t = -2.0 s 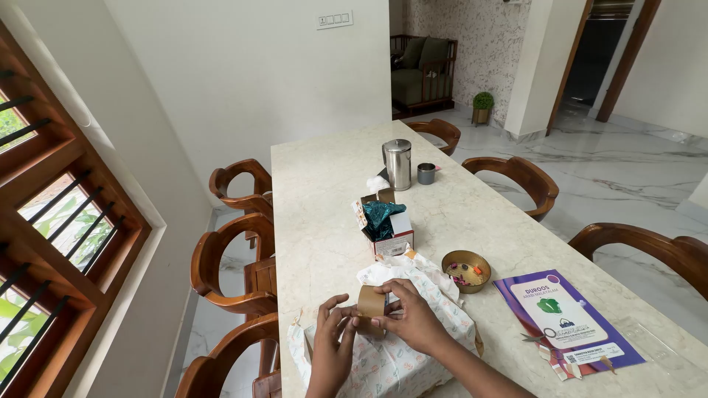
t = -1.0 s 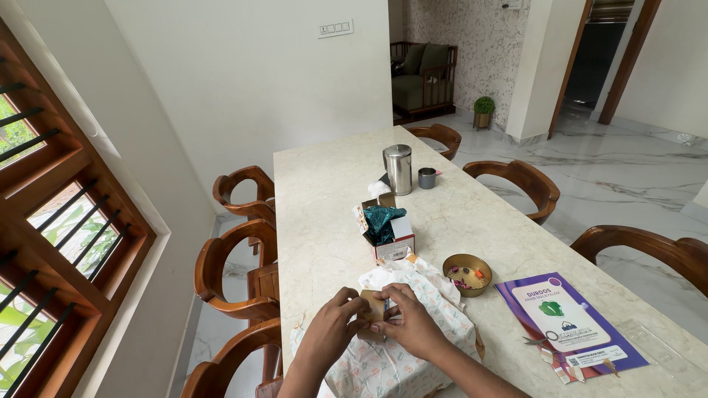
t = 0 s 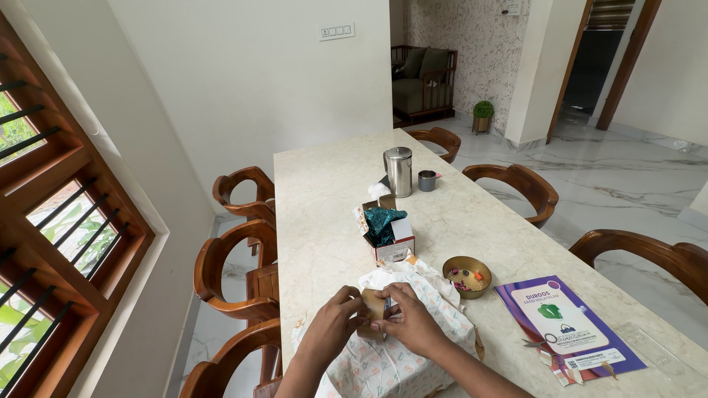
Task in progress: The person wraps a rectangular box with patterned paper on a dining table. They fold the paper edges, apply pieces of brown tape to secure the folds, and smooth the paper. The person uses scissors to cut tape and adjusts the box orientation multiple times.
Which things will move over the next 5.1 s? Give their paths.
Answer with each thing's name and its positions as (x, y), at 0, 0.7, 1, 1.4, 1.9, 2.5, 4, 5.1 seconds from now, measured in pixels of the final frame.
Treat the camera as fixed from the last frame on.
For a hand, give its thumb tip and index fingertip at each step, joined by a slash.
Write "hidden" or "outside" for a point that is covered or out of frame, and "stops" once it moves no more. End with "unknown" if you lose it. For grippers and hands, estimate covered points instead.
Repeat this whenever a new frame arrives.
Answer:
left hand: (364, 321)/(364, 312) (363, 319)/(363, 311) (357, 307)/(362, 304) (359, 310)/(366, 303) (351, 325)/(362, 311) (360, 310)/(362, 308) (362, 311)/(365, 306) (367, 312)/(367, 310)

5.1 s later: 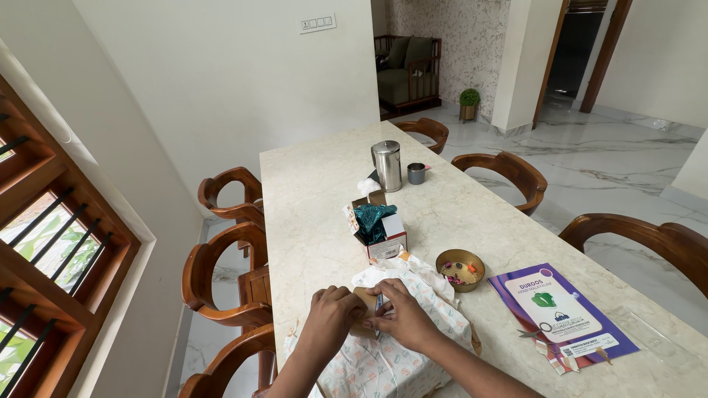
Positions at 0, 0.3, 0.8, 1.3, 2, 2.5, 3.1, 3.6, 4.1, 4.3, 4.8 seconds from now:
brown tape roll: (366, 310) (366, 310) (363, 319) (369, 317) (374, 324) (392, 338) (390, 331) (410, 326) (421, 331) (417, 333) (358, 331)
small metal scissors: (537, 333) (537, 333) (537, 333) (537, 333) (537, 333) (537, 333) (537, 333) (537, 333) (524, 347) (500, 334) (398, 324)
left hand: (358, 313)/(359, 311) (355, 317)/(356, 312) (351, 335)/(351, 329) (351, 346)/(351, 340) (346, 323)/(347, 317) (368, 301)/(356, 290) (374, 290)/(375, 284) (392, 284)/(393, 277) (411, 288)/(408, 282) (402, 288)/(401, 281) (344, 290)/(348, 284)
right hand: (365, 326)/(367, 293) (365, 321)/(368, 294) (379, 308)/(369, 294) (386, 305)/(378, 295) (382, 326)/(385, 333) (414, 346)/(408, 341) (476, 310)/(479, 304) (536, 362)/(529, 342) (518, 358)/(522, 347) (489, 308)/(493, 305) (401, 332)/(392, 319)

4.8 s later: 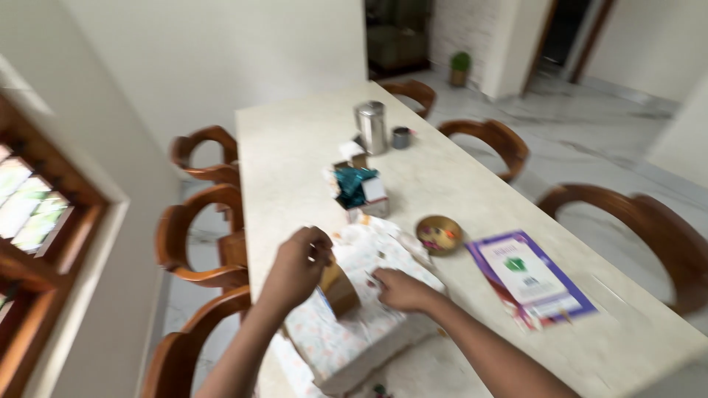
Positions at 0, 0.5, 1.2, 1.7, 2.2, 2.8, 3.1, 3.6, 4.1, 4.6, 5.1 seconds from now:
brown tape roll: (337, 293) (330, 295) (333, 299) (330, 299) (328, 297) (331, 295) (329, 294) (337, 296) (363, 328) (430, 373) (439, 332)
small metal scissors: (377, 286) (380, 279) (360, 272) (339, 268) (341, 265) (337, 265) (339, 263) (358, 261) (465, 285) (475, 334) (470, 340)
cut piece of brown tape: hidden hidden hidden hidden hidden hidden (298, 233) (313, 239) (342, 261) (416, 298) (423, 256)
left hand: (324, 254)/(327, 248) (314, 253)/(315, 249) (324, 263)/(320, 257) (319, 263)/(321, 254) (314, 264)/(319, 256) (316, 260)/(318, 252) (304, 249)/(296, 229) (332, 268)/(309, 233) (358, 296)/(337, 255) (427, 332)/(408, 292) (431, 292)/(416, 251)
right hand: (380, 294)/(371, 281) (387, 288)/(373, 267) (366, 295)/(364, 267) (354, 287)/(350, 267) (354, 278)/(349, 266) (351, 278)/(347, 266) (352, 276)/(348, 267) (359, 270)/(356, 254) (456, 293)/(472, 287) (484, 349)/(485, 334) (458, 324)/(460, 312)

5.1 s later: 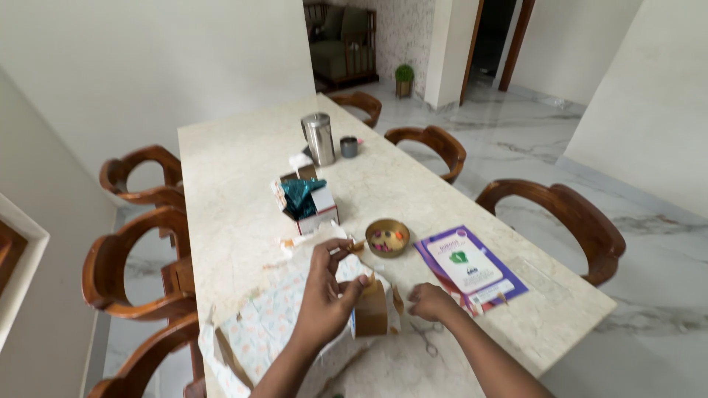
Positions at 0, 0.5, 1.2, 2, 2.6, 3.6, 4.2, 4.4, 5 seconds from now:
brown tape roll: (371, 313) (382, 280) (407, 264) (392, 260) (400, 263) (386, 266) stops
cut piece of brown tape: (355, 247) (372, 206) (291, 213) (281, 217) (274, 217) (163, 302) (202, 287) (238, 289) (242, 312)
left hand: (364, 279)/(349, 243) (386, 240)/(373, 210) (310, 238)/(294, 223) (297, 247)/(285, 233) (289, 247)/(280, 231) (156, 316)/(176, 303) (122, 385)/(95, 377) (210, 366)/(209, 353) (271, 341)/(231, 322)
right hand: (406, 311)/(408, 300) (384, 246)/(381, 253) (397, 236)/(403, 241) (385, 242)/(395, 239) (390, 230)/(414, 230) (199, 302)/(206, 303) (239, 270)/(239, 279) (261, 280)/(262, 283) (264, 301)/(267, 304)

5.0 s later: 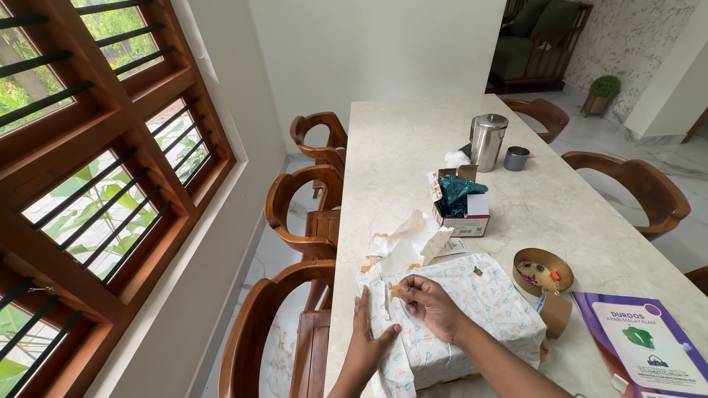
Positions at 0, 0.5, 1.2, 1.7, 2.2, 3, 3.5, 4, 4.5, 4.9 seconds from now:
box wrapped in patterned paper: (454, 318) (454, 318) (454, 318) (454, 318) (454, 318) (454, 318) (454, 318) (443, 325) (443, 320) (435, 312)
cut piece of brown tape: (396, 291) (386, 320) (386, 319) (387, 317) (392, 325) stops
left hand: (399, 327)/(366, 290) (413, 350)/(379, 291) (414, 353)/(379, 291) (415, 352)/(380, 290) (414, 352)/(380, 289) (412, 353)/(377, 291) (412, 352)/(352, 289) (369, 341)/(365, 338) (367, 325)/(380, 322) (366, 317)/(377, 315)
right hand: (403, 286)/(404, 290) (390, 317)/(394, 317) (387, 316)/(394, 317) (390, 317)/(401, 309) (404, 308)/(405, 305) (410, 342)/(382, 314) (392, 329)/(385, 321) (461, 269)/(480, 254) (464, 282)/(500, 276) (476, 296)/(495, 274)

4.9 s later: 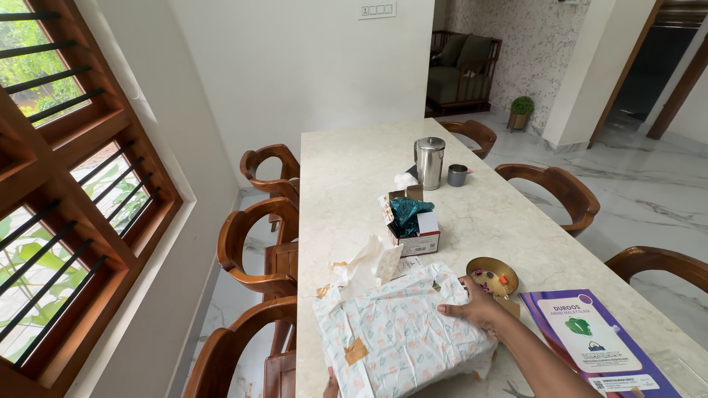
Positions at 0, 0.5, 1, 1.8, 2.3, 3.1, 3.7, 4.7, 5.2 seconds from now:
box wrapped in patterned paper: (404, 332) (387, 329) (402, 349) stops
left hand: (335, 350)/(347, 346) (312, 351)/(323, 344) (316, 366)/(319, 353) outside/(318, 352) outside/(332, 376) (336, 383)/(311, 341) (328, 390)/(310, 359) (327, 389)/(324, 362) (328, 388)/(315, 357)
right hand: (437, 310)/(453, 285) (443, 344)/(459, 310) (457, 387)/(483, 341) outside/(348, 394) (339, 389)/(348, 380) outside/(336, 394) outside/(337, 389) (328, 387)/(332, 380) (337, 376)/(337, 363)

